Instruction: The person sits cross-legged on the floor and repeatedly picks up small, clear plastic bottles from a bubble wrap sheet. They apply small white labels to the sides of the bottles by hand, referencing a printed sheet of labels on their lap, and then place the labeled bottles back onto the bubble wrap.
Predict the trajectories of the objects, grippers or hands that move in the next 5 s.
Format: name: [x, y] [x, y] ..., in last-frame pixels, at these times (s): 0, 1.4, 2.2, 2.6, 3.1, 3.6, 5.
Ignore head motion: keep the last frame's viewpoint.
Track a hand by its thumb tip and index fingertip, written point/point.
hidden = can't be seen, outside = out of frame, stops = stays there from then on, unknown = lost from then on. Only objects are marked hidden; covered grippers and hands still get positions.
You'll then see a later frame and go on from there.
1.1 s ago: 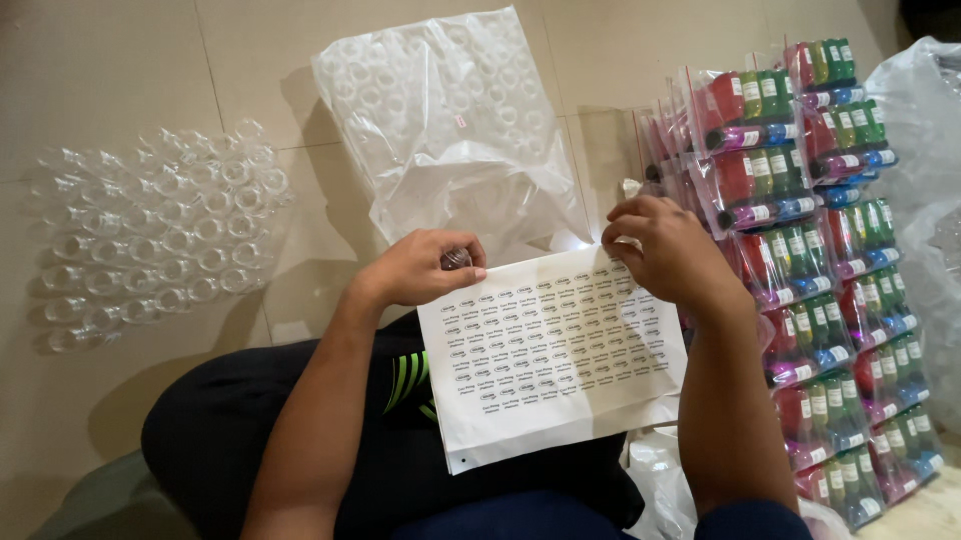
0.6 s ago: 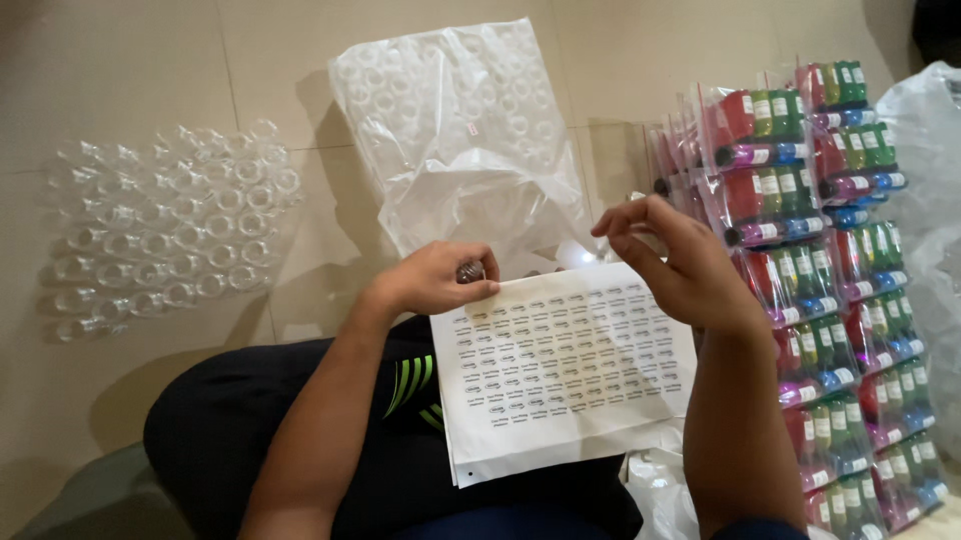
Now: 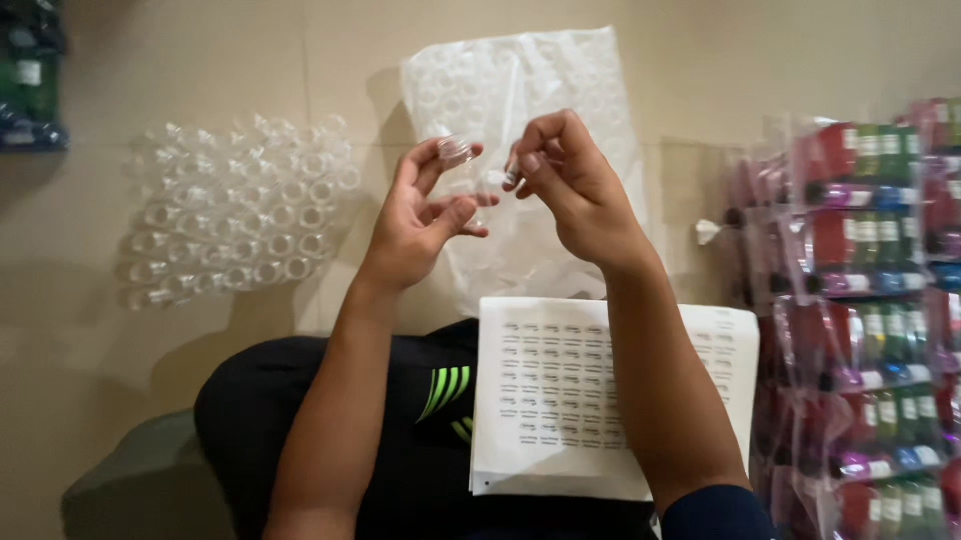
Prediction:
small clear plastic bottle: [463, 181] [478, 165] [479, 166] [480, 167] [479, 172] [481, 176] [325, 188]
left hand: [471, 204]/[442, 143] [462, 186]/[463, 147] [463, 186]/[462, 146] [465, 188]/[464, 147] [465, 188]/[462, 149] [470, 184]/[464, 153] [358, 212]/[338, 192]
right hand: [527, 156]/[523, 151] [506, 181]/[502, 168] [500, 181]/[515, 158] [500, 180]/[516, 161] [497, 182]/[516, 159] [497, 185]/[504, 152] [477, 221]/[475, 200]

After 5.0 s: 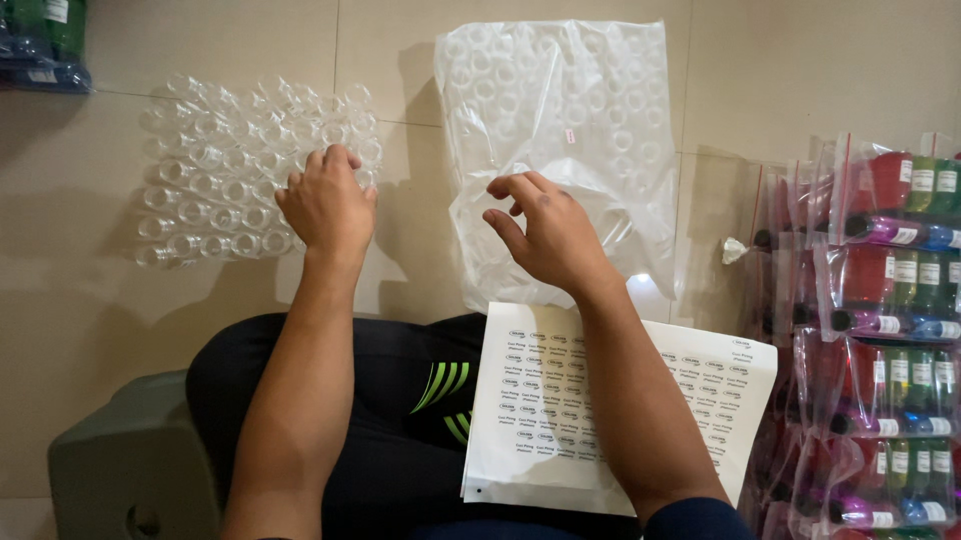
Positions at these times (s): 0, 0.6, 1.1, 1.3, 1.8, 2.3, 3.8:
printed white label sheet: [616, 414] [616, 414] [616, 414] [618, 422] [617, 437] [606, 445] [659, 435]
small white label: [742, 353] [742, 353] [742, 353] hidden hidden hidden [582, 148]
left hand: [370, 193]/[352, 171] [370, 193]/[355, 169] [538, 279]/[521, 256] [540, 314]/[541, 310] [543, 313]/[541, 315] [534, 317]/[538, 322] [512, 241]/[526, 219]
right hand: [492, 216]/[492, 195] [492, 218]/[495, 199] [502, 200]/[500, 186] [546, 175]/[541, 166] [813, 294]/[777, 266] [733, 374]/[728, 351] [589, 163]/[594, 146]

